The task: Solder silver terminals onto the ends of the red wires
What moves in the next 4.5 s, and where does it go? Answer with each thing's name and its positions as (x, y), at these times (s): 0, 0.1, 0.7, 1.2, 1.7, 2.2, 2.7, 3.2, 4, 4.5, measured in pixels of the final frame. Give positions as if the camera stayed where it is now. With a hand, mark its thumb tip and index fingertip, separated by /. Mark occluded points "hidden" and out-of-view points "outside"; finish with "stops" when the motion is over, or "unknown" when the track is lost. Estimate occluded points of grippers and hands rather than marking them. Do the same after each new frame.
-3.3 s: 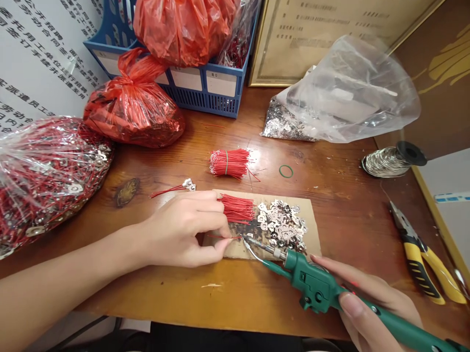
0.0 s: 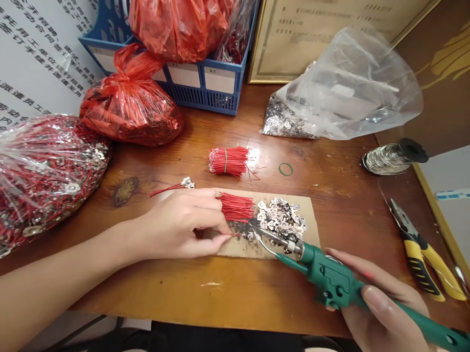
green soldering gun: (332, 279) (337, 277) (346, 271) (355, 267) (355, 266) (368, 246) (365, 248) (364, 250) stops
short red wire: (231, 236) (231, 235) (232, 234) (232, 237) (163, 189) hidden hidden hidden hidden hidden
silver terminal: (250, 236) (250, 236) (250, 236) (251, 240) (185, 184) hidden hidden hidden hidden hidden
silver terminal: hidden hidden hidden hidden hidden hidden hidden hidden (260, 237) (248, 236)
left hand: (226, 231)/(227, 242) (226, 231)/(227, 242) (227, 229)/(227, 240) (227, 233)/(232, 242) (163, 205)/(173, 196) (265, 250)/(263, 249) (294, 247)/(282, 242) (298, 246)/(284, 240) (258, 243)/(256, 240) (234, 208)/(233, 210)
right hand: (355, 279)/(333, 257) (359, 275)/(335, 253) (377, 267)/(340, 243) (388, 265)/(345, 240) (387, 267)/(346, 241) (421, 253)/(359, 229) (413, 255)/(356, 229) (414, 256)/(356, 229) (414, 258)/(360, 233) (405, 258)/(356, 234)

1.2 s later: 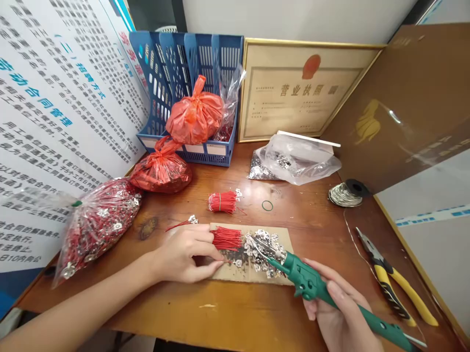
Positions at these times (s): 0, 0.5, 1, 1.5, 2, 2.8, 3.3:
green soldering gun: (310, 282) (309, 280) (323, 266) (321, 268) (321, 269) stops
short red wire: (224, 261) (178, 225) hidden hidden hidden hidden hidden
silver terminal: (238, 263) (193, 221) hidden hidden hidden hidden hidden
left hand: (221, 258)/(224, 265) (178, 236)/(185, 230) (246, 269)/(247, 271) (269, 268)/(264, 267) (273, 267)/(265, 264) (243, 265)/(242, 264) (226, 238)/(226, 240)
right hand: (326, 276)/(305, 261) (325, 277)/(306, 262) (347, 267)/(320, 253) (345, 269)/(319, 253) (345, 270)/(319, 254) (343, 270)/(320, 256) (343, 272)/(320, 258)

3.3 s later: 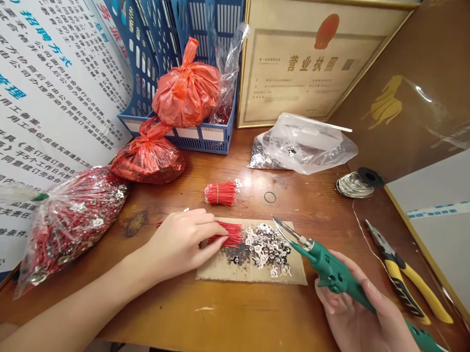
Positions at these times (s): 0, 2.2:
green soldering gun: (332, 271) (304, 296)
left hand: (224, 234)/(224, 237) (217, 252)/(219, 253)
right hand: (361, 274)/(330, 255) (321, 297)/(305, 276)

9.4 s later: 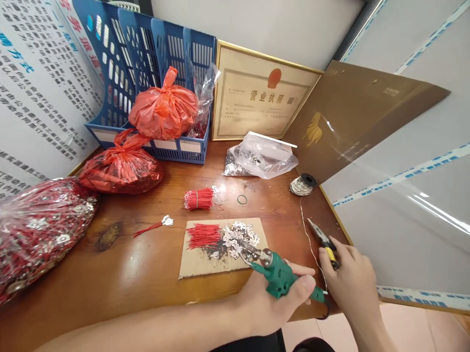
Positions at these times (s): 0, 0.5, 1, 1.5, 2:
green soldering gun: (281, 275) (281, 267) (287, 251) (300, 243) (284, 254)
left hand: (312, 278)/(314, 275) (315, 266)/(317, 274) (317, 269)/(305, 262) (225, 262)/(228, 268) (203, 235)/(205, 235)
right hand: (322, 247)/(325, 237) (305, 277)/(299, 260) (303, 251)/(283, 250) (323, 240)/(304, 227) (294, 246)/(283, 241)

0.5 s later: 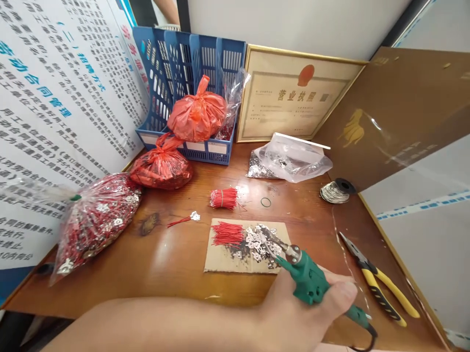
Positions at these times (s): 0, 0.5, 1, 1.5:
green soldering gun: (311, 279) (318, 263) (335, 256) (314, 265)
left hand: (357, 284)/(357, 295) (358, 289)/(341, 279) (251, 263)/(253, 269) (228, 233)/(230, 233)
right hand: (341, 296)/(332, 275) (338, 266)/(313, 261) (367, 257)/(340, 238) (327, 258)/(313, 251)

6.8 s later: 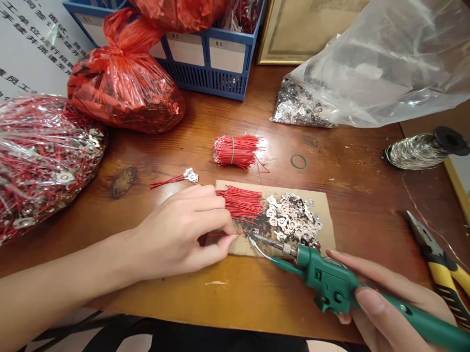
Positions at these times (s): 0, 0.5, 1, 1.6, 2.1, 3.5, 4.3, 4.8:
green soldering gun: (331, 282) (331, 281) (331, 281) (332, 282) (331, 281) (353, 276) (348, 270) hidden
short red wire: (231, 234) (231, 234) (232, 233) (231, 233) (231, 233) (233, 235) (233, 233) (210, 225)
silver terminal: (255, 231) (255, 231) (255, 231) (255, 231) (255, 231) (255, 231) (257, 233) (234, 224)
left hand: (229, 228)/(226, 241) (229, 228)/(226, 241) (230, 229)/(226, 241) (231, 229)/(228, 240) (231, 229)/(227, 241) (230, 229)/(226, 242) (230, 227)/(233, 239) (199, 218)/(210, 224)
right hand: (349, 282)/(331, 257) (351, 283)/(331, 257) (349, 281)/(331, 257) (346, 281)/(333, 259) (343, 280)/(331, 258) (384, 275)/(351, 250) (381, 269)/(349, 243) unknown

